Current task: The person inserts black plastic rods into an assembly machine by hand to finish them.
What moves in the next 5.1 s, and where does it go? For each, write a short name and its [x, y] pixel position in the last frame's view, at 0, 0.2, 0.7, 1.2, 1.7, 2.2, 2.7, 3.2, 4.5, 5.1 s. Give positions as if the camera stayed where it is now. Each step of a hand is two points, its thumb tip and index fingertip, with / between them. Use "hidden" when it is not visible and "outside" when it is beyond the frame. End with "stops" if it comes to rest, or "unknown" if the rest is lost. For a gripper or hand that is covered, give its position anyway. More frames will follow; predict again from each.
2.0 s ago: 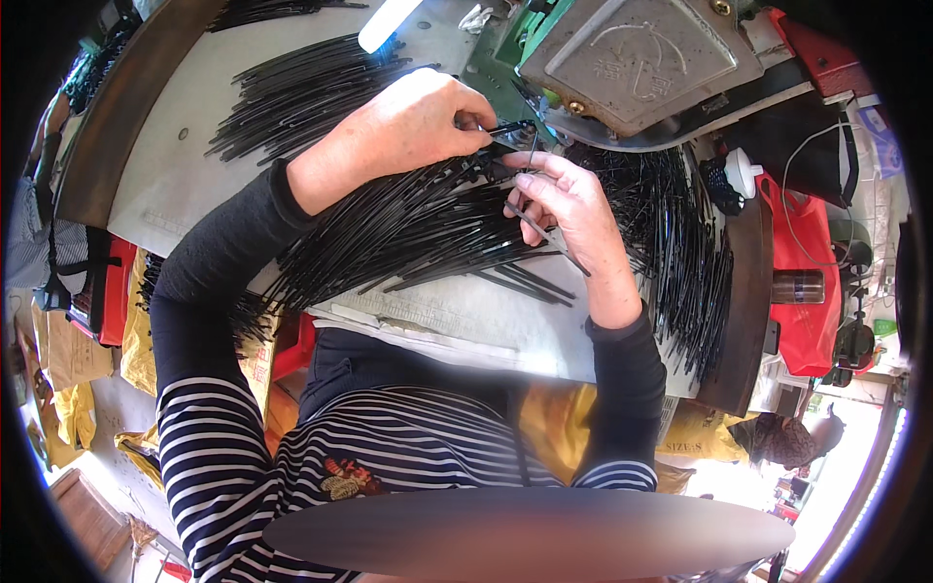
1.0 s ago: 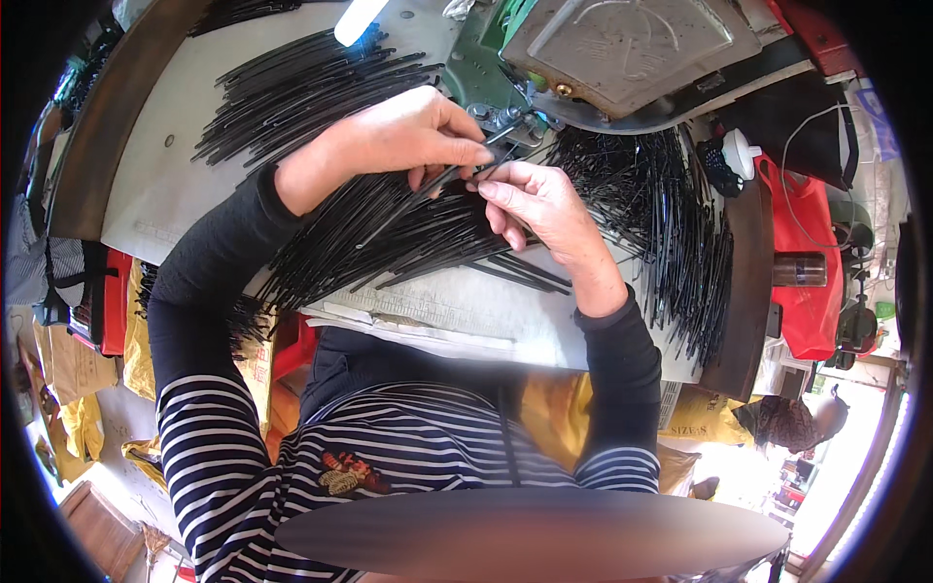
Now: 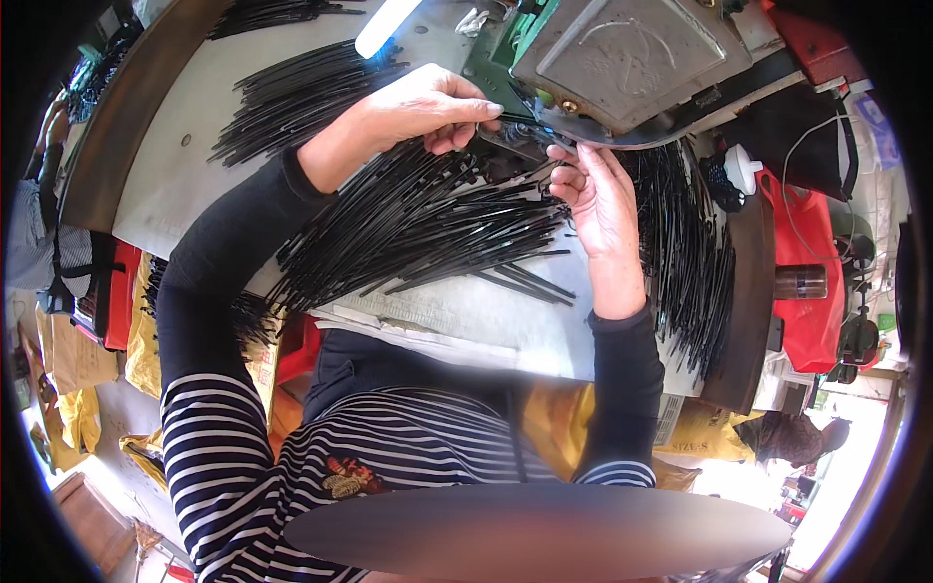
black hinged rod assembly: [545, 134] [547, 134] [545, 133] [545, 131] [544, 134] [548, 155] [514, 160] [518, 230] [493, 238] [481, 232]
left hand: [503, 111]/[490, 131] [508, 114]/[497, 132] [509, 115]/[496, 132] [509, 113]/[496, 133] [507, 117]/[494, 133] [511, 126]/[495, 141] [484, 134]/[444, 140] [437, 148]/[428, 137] [442, 97]/[442, 99] [463, 131]/[470, 121]
right hand: [590, 145]/[569, 136] [595, 146]/[575, 137] [589, 149]/[575, 136] [591, 145]/[575, 134] [587, 148]/[571, 138] [607, 145]/[595, 136] [541, 199]/[540, 181] [517, 218]/[502, 197] [489, 212]/[475, 196] [488, 212]/[475, 197]

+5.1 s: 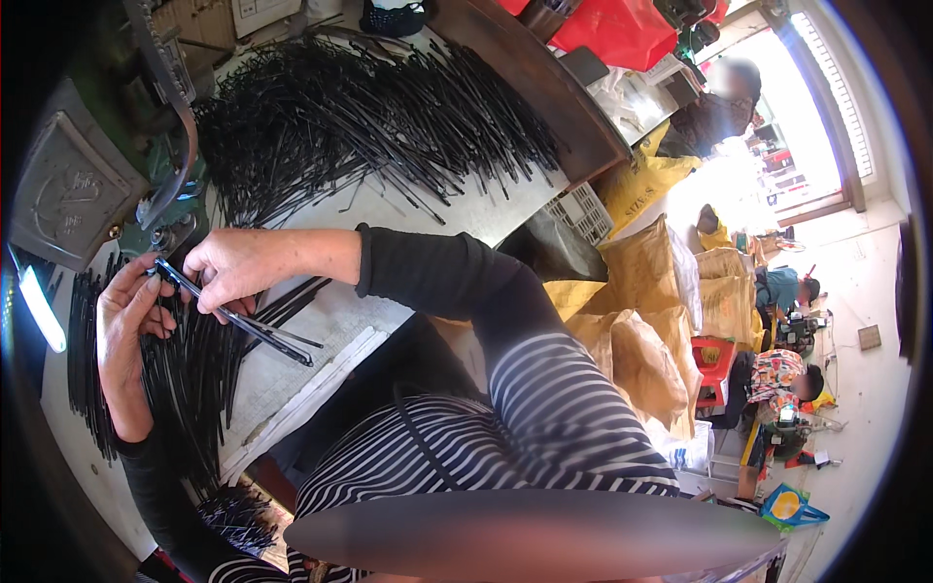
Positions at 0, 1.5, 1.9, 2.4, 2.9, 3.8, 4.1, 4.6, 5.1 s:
black hinged rod assembly: [233, 313] [234, 280] [235, 281] [235, 284] [232, 289] [224, 291] [225, 292] [231, 282] [413, 92]
thin black rod: hidden [171, 289] [169, 290] [170, 299] [175, 308] [203, 326] [203, 328] [237, 301] hidden
left hand: [151, 278]/[154, 257] [155, 243]/[165, 221] [155, 241]/[165, 219] [158, 242]/[173, 251] [157, 239]/[177, 248] [163, 238]/[179, 260] [162, 240]/[178, 259] [167, 235]/[179, 245] [189, 279]/[184, 275]
right hand: [207, 309]/[199, 305] [188, 251]/[187, 251] unknown

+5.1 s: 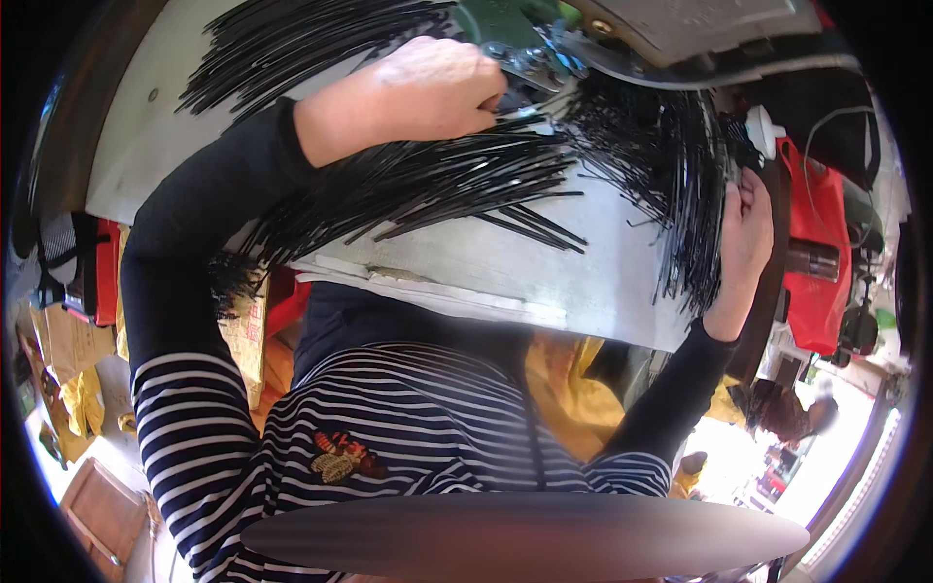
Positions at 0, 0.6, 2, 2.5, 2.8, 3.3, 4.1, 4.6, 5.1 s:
black hinged rod assembly: hidden hidden [535, 104] [548, 83] [550, 84] [550, 86] [556, 128] [577, 139] [553, 163]
left hand: [496, 104]/[486, 94] [478, 115]/[473, 108] [507, 59]/[506, 71] [520, 48]/[510, 61] [520, 46]/[510, 59] [521, 50]/[510, 62] [516, 88]/[500, 98] [382, 26]/[380, 18] [427, 35]/[421, 19]
right hand: [731, 178]/[736, 165] [622, 174]/[627, 168] [537, 128]/[538, 126] [552, 106]/[550, 102] [554, 106]/[550, 104] [555, 108]/[549, 106] [604, 96]/[589, 86] [603, 91]/[586, 85] [554, 102]/[532, 99]

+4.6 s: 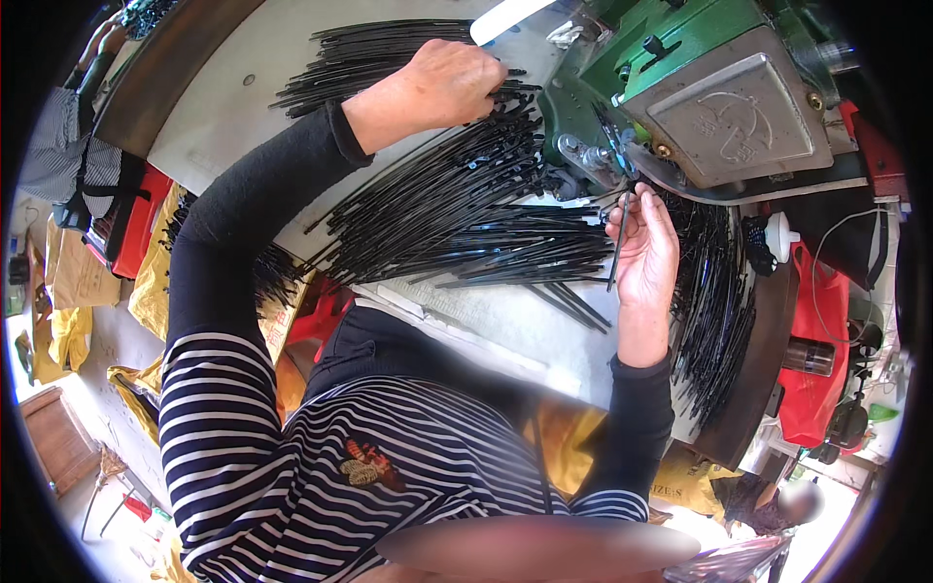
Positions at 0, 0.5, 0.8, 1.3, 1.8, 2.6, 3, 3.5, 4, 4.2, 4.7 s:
black hinged rod assembly: [621, 236] [599, 254] [574, 256] [589, 256] [585, 234] [577, 199] [608, 187] [621, 163] [620, 164] [620, 164] [595, 214]
thin black rod: hidden hidden [569, 145] [587, 148] [588, 151] [535, 194] hidden hidden hidden hidden hidden
left hand: [479, 94]/[478, 85] [520, 117]/[517, 100] [564, 159]/[568, 132] [583, 160]/[585, 132] [592, 160]/[592, 132] [591, 192]/[571, 188] [588, 188]/[562, 192] [597, 135]/[572, 149] [597, 139]/[572, 152] [605, 141]/[579, 151] [578, 200]/[549, 198]
right hand: [651, 198]/[637, 189] [611, 202]/[592, 195] [574, 204]/[558, 192] [588, 198]/[572, 186] unknown

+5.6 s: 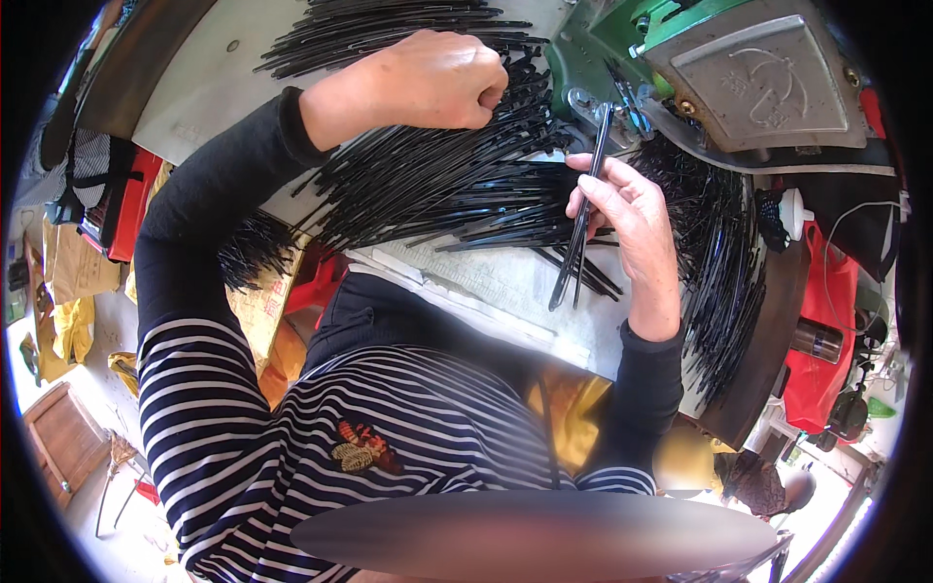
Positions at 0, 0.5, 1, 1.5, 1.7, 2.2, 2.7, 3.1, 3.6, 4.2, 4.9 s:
thin black rod: hidden hidden hidden hidden hidden hidden hidden hidden [547, 125] [530, 182] [527, 181]
left hand: [482, 106]/[480, 96] [478, 112]/[474, 104] [515, 96]/[510, 84] [600, 107]/[592, 105] [595, 103]/[597, 103] [601, 107]/[606, 105] [613, 108]/[616, 107] [616, 110]/[618, 101] [618, 107]/[595, 118] [620, 121]/[595, 144] [613, 118]/[590, 140]
right hand: [588, 180]/[570, 162] [583, 181]/[565, 166] [580, 185]/[562, 163] [579, 183]/[563, 162] [579, 182]/[565, 159] [585, 178]/[567, 155] [591, 175]/[575, 150] [596, 170]/[581, 146] [602, 159]/[587, 151] [612, 148]/[604, 144] [610, 141]/[601, 142]

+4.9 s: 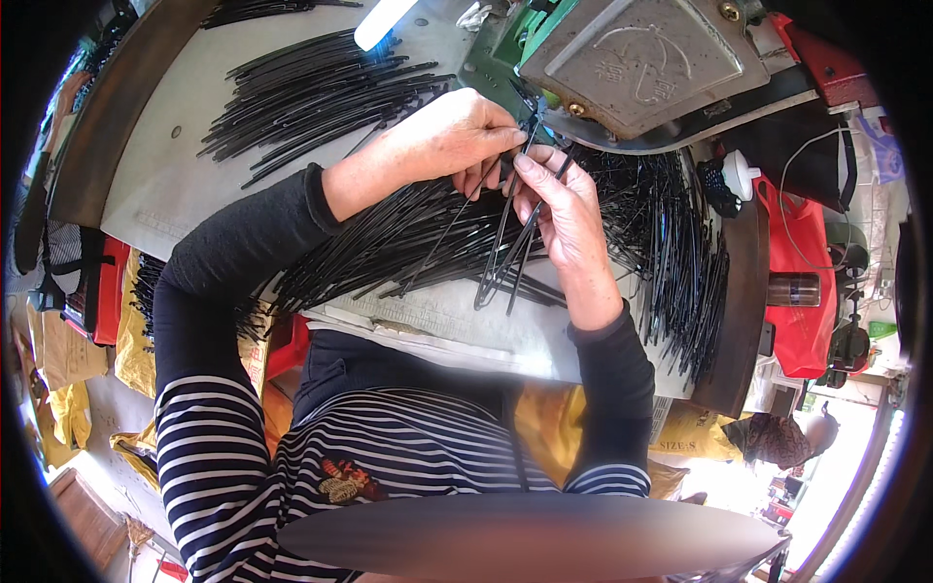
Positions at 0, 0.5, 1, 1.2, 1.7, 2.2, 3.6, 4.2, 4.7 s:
black hinged rod assembly: [509, 222] [498, 223] [510, 225] [519, 230] [701, 260] hidden hidden hidden hidden
thin black rod: [455, 216] [450, 219] [495, 225] [499, 249] hidden hidden hidden hidden hidden
black hinged rod assembly: hidden hidden hidden hidden hidden hidden [532, 170] [539, 152] [538, 150]
left hand: [524, 137]/[508, 163] [522, 136]/[499, 161] [528, 139]/[506, 163] [540, 142]/[514, 153] [513, 180]/[504, 167] [498, 191]/[490, 181] [507, 143]/[514, 143] [518, 129]/[513, 141] [520, 122]/[511, 140]
right hand: [524, 159]/[518, 162] [521, 156]/[511, 166] [521, 157]/[505, 168] [534, 161]/[514, 167] [709, 235]/[720, 220] [566, 210]/[569, 198] [541, 199]/[529, 183] [551, 178]/[534, 163] [549, 174]/[533, 162]

